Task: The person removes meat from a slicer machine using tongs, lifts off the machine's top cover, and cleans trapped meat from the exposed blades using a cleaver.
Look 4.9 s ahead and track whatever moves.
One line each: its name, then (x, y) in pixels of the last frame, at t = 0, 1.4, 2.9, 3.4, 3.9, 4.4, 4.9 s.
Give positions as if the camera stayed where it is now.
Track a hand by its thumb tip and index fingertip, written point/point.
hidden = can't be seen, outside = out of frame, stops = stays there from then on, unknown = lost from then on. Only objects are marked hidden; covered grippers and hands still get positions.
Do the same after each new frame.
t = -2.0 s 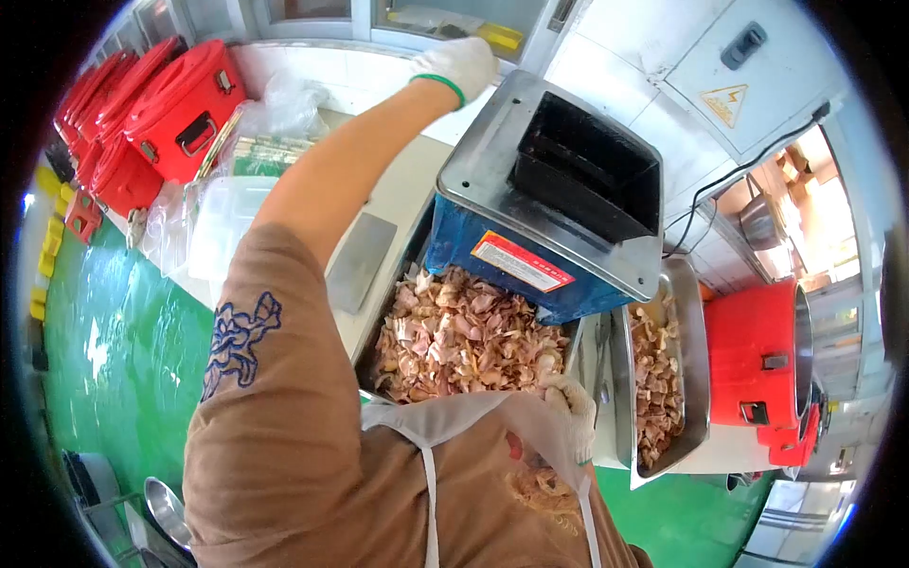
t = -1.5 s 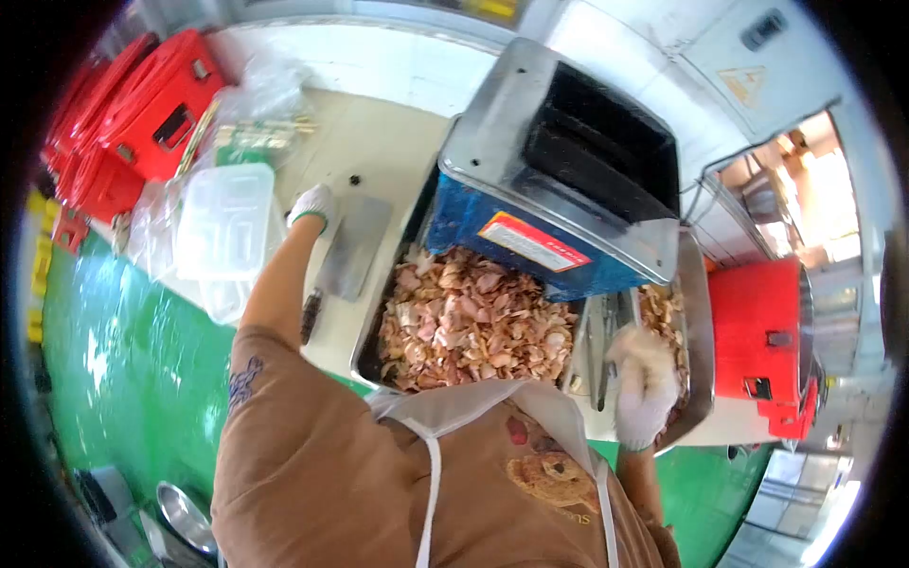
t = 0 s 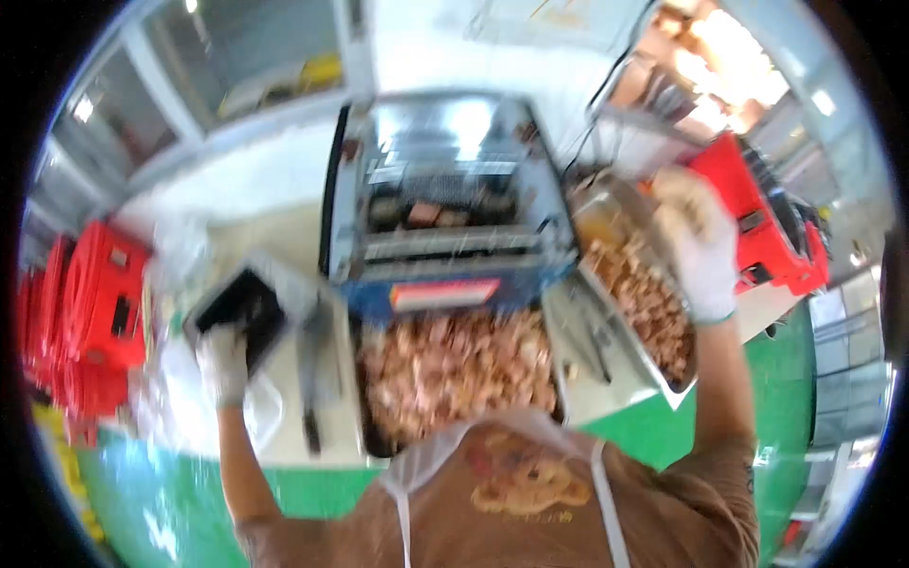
steel slicer cover with black chute: (253, 310) (271, 318) stops
slicer blade assembly: (443, 206) (443, 206) (439, 205) (459, 145) (511, 414) (500, 438) (485, 428)
black power cord with plug: (614, 68) (600, 118) hidden hidden hidden hidden hidden
left hand: (237, 342)/(232, 332) (217, 285)/(218, 261) (418, 150)/(420, 132) outside (422, 383)/(398, 323) (480, 434)/(478, 417) (443, 404)/(439, 383)
right hand: (669, 209)/(662, 193) (651, 71)/(648, 87) (465, 149)/(477, 148) (557, 211)/(555, 185) (577, 483)/(573, 454) (511, 439)/(522, 416) (521, 380)/(517, 365)

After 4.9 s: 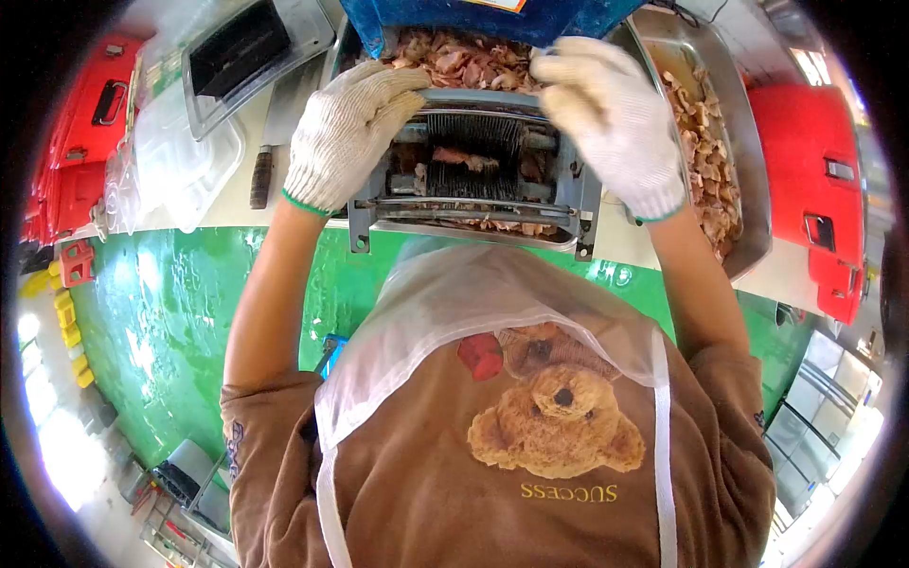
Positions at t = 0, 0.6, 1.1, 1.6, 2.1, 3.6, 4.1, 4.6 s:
slicer blade assembly: (472, 165) (478, 165) (457, 163) (450, 159) (440, 155) (437, 151) (442, 147) (430, 149)
left hand: (417, 107)/(422, 77) (375, 116)/(354, 92) (370, 129)/(371, 111) (356, 130)/(355, 113) (351, 119)/(346, 101) (349, 106)/(335, 90) (337, 103)/(321, 88) (265, 171)/(261, 164)
right hand: (551, 88)/(550, 70) (591, 161)/(583, 152) (601, 172)/(591, 159) (558, 151)/(574, 101) (541, 138)/(549, 113) (614, 162)/(621, 149) (634, 169)/(658, 157) (685, 205)/(697, 190)

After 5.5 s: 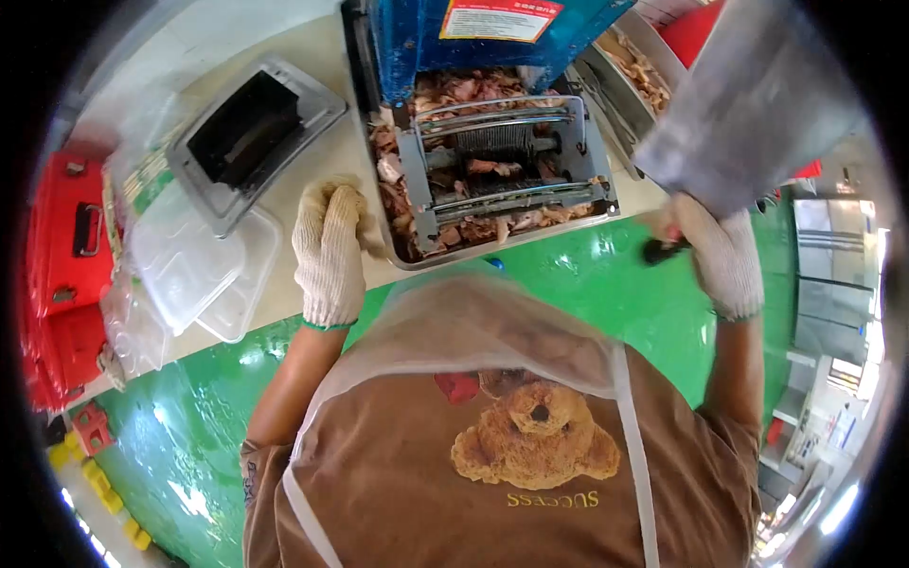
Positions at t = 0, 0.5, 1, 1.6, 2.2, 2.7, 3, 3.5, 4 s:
cleaver with dark handle: (739, 114) (551, 144) (536, 137) (529, 158) (588, 188) (569, 189) (569, 207) (562, 185) (570, 202)
left hand: (346, 192)/(359, 182) (410, 190)/(398, 159) (395, 194)/(383, 162) (381, 194)/(365, 176) (421, 194)/(394, 161) stops
right hand: (678, 202)/(677, 231) (630, 146)/(651, 141) (617, 105)/(620, 99) (615, 106)/(625, 95) (712, 235)/(664, 191) (675, 232)/(641, 199) (667, 261)/(636, 228) (656, 274)/(641, 237) (670, 242)/(650, 221)

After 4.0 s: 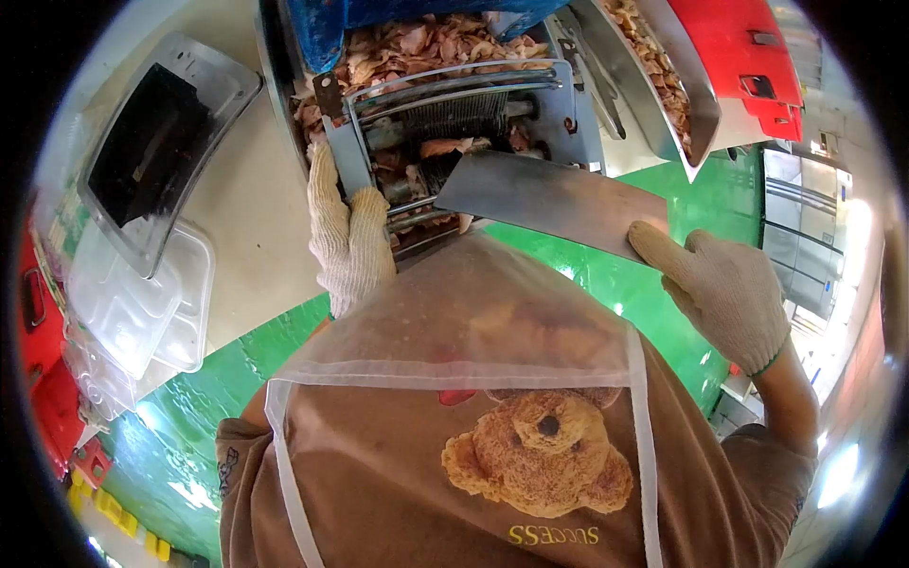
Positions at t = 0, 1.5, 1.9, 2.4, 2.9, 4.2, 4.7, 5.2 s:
slicer blade assembly: (457, 146) (462, 141) (463, 146) (455, 140) (465, 141) (476, 148) stops
cleaver with dark handle: (557, 203) (555, 202) (534, 199) (514, 203) (494, 187) (529, 215) (567, 153) (548, 128)
left hand: (366, 196)/(327, 152) (357, 196)/(323, 145) (357, 191)/(325, 145) (350, 184)/(328, 144) (348, 180)/(327, 133) (354, 183)/(331, 141) (355, 184)/(336, 141) (344, 187)/(321, 145)
right hand: (675, 269)/(657, 247) (659, 287)/(642, 252) (666, 307)/(644, 248) (632, 278)/(609, 246) (572, 299)/(558, 260) (627, 292)/(613, 272) (703, 208)/(702, 189) (670, 155)/(685, 145)

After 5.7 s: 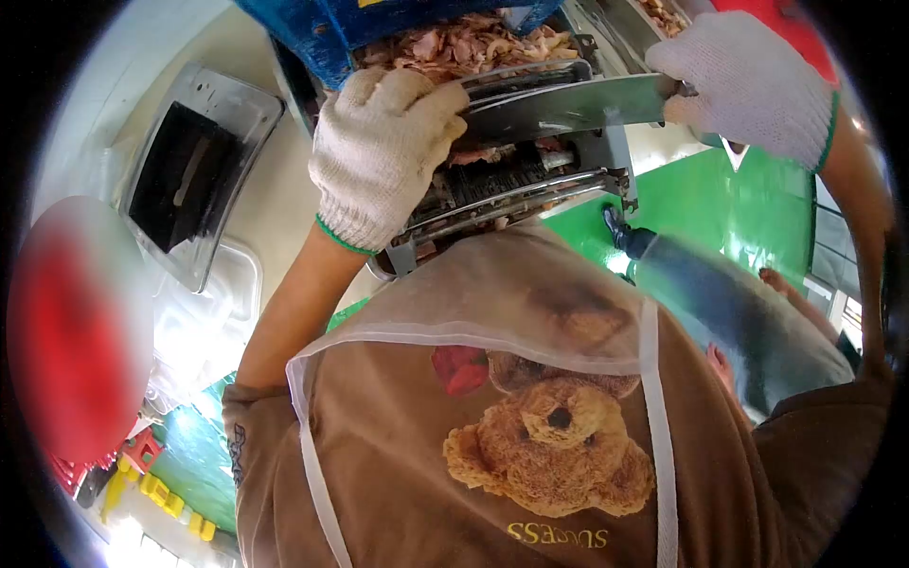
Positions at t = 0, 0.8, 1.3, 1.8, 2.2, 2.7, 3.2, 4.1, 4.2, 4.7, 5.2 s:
cleaver with dark handle: (568, 108) (570, 115) (562, 82) (565, 119) (554, 153) (541, 123) (591, 201) (572, 112) (571, 110) (364, 318) (464, 355)
left hand: (445, 125)/(458, 96) (460, 160)/(461, 142) (442, 125)/(445, 102) (458, 151)/(466, 135) (440, 177)/(461, 150) (437, 152)/(450, 133) (460, 204)/(469, 183) (466, 142)/(471, 126) (459, 143)/(472, 122) unknown
right hand: (688, 104)/(712, 87) (683, 192)/(679, 176) (642, 313)/(638, 306) (639, 326)/(638, 318) (642, 322)/(637, 308) (643, 305)/(636, 286) (661, 222)/(650, 186) (664, 272)/(663, 253) (667, 270)/(665, 256) (609, 289)/(655, 266) (555, 390)/(571, 377)

